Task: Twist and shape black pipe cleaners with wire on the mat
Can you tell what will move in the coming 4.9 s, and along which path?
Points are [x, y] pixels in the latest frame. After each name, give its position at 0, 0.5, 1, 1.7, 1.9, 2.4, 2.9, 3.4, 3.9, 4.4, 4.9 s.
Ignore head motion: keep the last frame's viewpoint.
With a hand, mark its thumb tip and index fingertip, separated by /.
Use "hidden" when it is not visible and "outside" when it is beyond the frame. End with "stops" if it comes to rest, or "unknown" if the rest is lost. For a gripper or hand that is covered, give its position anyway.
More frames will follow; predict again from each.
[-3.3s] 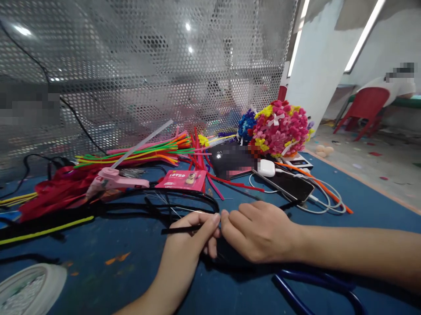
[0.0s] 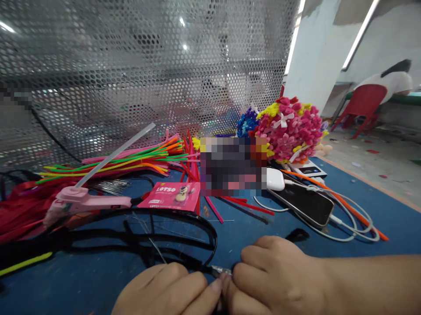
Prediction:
black pipe cleaner twisted on wire: [220, 293] [219, 282] [217, 277] [217, 270] [219, 263] [218, 267] [218, 267] [219, 265] [218, 269] stops
right hand: [230, 296]/[226, 294] [231, 284]/[228, 284] [231, 284]/[229, 284] [232, 281]/[229, 280] [231, 278]/[229, 276] [232, 283]/[224, 276] [232, 281]/[229, 279] [231, 277]/[231, 280] [231, 278]/[230, 281] [231, 278]/[229, 280] [231, 273]/[224, 272]

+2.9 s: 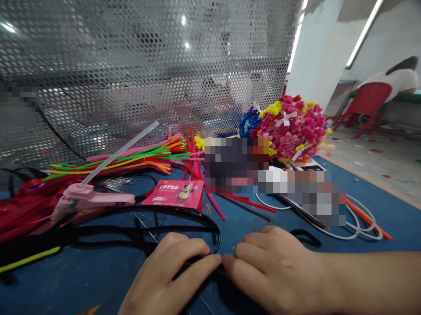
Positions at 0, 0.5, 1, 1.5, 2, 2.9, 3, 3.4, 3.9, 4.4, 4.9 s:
black pipe cleaner twisted on wire: [222, 262] [222, 260] [221, 264] [220, 264] [218, 263] [219, 270] [219, 272] [224, 271] [236, 238] [241, 218] [243, 225]
left hand: [201, 268]/[221, 262] [217, 272]/[221, 256] [213, 262]/[215, 274] [213, 256]/[216, 258] [204, 265]/[220, 266] [216, 279]/[201, 260] [215, 278]/[197, 276] [220, 273]/[227, 266] [208, 246]/[215, 246] [205, 242]/[213, 230] [207, 242]/[204, 234]
right hand: [235, 275]/[232, 274] [234, 272]/[234, 275] [234, 273]/[233, 276] [234, 273]/[232, 275] [234, 268]/[227, 267] [233, 281]/[231, 280] [234, 283]/[230, 282] [234, 271]/[241, 279] [285, 247]/[280, 226] [333, 241]/[329, 206] [327, 229]/[321, 198]

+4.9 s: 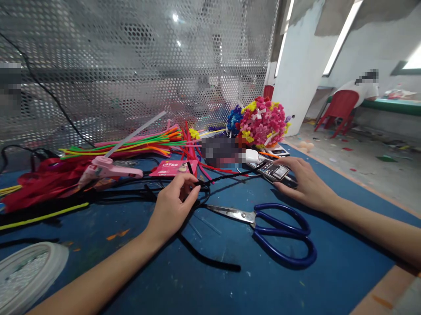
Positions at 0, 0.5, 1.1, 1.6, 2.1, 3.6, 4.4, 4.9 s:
black pipe cleaner twisted on wire: [222, 179] [223, 179] [224, 182] [210, 196] [215, 204] [224, 204] [223, 208] [223, 201]
left hand: [199, 188]/[197, 184] [200, 189]/[195, 190] [200, 193]/[197, 188] [202, 199]/[199, 195] [206, 209]/[208, 207] [209, 213]/[229, 209] [220, 207]/[212, 206] [215, 206]/[221, 200]
right hand: [276, 183]/[274, 165] [271, 189]/[269, 162] [278, 179]/[277, 157] [222, 197]/[217, 191] [221, 207]/[224, 211] [236, 210]/[225, 206] [237, 211]/[228, 215] [237, 204]/[227, 207]

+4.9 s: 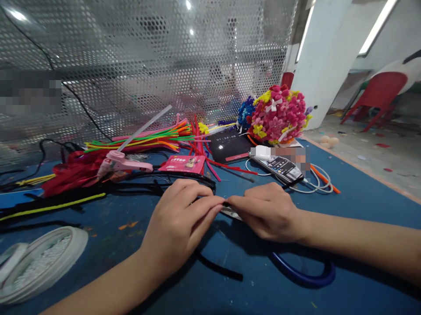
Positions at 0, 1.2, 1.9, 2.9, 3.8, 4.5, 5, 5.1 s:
left hand: [216, 208]/[224, 202] [215, 206]/[218, 206] [210, 212]/[221, 201] [209, 215]/[217, 210] [216, 201]/[213, 200] [210, 210]/[215, 207] [214, 193]/[211, 209] [215, 195]/[211, 201]

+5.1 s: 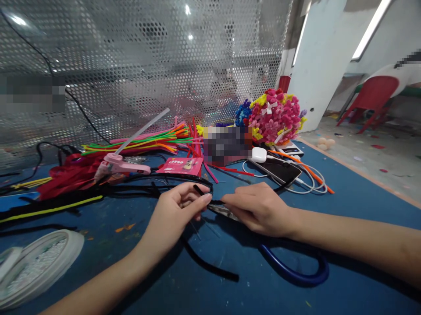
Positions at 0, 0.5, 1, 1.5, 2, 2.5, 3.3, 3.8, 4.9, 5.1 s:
black pipe cleaner twisted on wire: [218, 202] [221, 211] [223, 213] [225, 211] [240, 212] [246, 211] [247, 211] [232, 221] [232, 223] [244, 216]
left hand: [212, 197]/[208, 203] [221, 210]/[215, 221] [219, 212]/[221, 217] [211, 226]/[223, 219] [220, 215]/[226, 218] [215, 219]/[220, 219] [214, 226]/[222, 223] [227, 221]/[226, 231] [208, 251]/[227, 233] [219, 236]/[222, 231]
right hand: [229, 208]/[224, 209] [225, 214]/[227, 219] [230, 221]/[230, 226] [234, 211]/[235, 218] [232, 219]/[227, 217] [231, 217]/[231, 223] [234, 218]/[235, 224] [239, 223]/[230, 229] [233, 223]/[235, 232] [234, 223]/[232, 235]

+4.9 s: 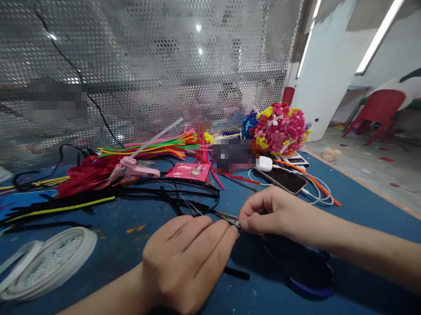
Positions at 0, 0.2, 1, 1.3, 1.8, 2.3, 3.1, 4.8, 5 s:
black pipe cleaner twisted on wire: [242, 227] [253, 222] [268, 226] [303, 223] [260, 217] [227, 258] [140, 267] outside [12, 209]
blue-handled scissors: [268, 240] [268, 240] [268, 240] [268, 240] [268, 240] [268, 240] [285, 241] hidden [259, 215]
left hand: [220, 252]/[237, 236] [229, 239]/[232, 235] [235, 248]/[230, 267] [248, 291]/[238, 306] [241, 274]/[244, 260] [246, 303]/[242, 292] [219, 227]/[214, 221] [92, 160]/[96, 179] [95, 175]/[95, 190]
right hand: [242, 227]/[244, 236] [244, 228]/[241, 240] [248, 247]/[255, 258] [255, 286]/[275, 283] [262, 241]/[246, 232] [310, 256]/[289, 244] [282, 235]/outside unknown

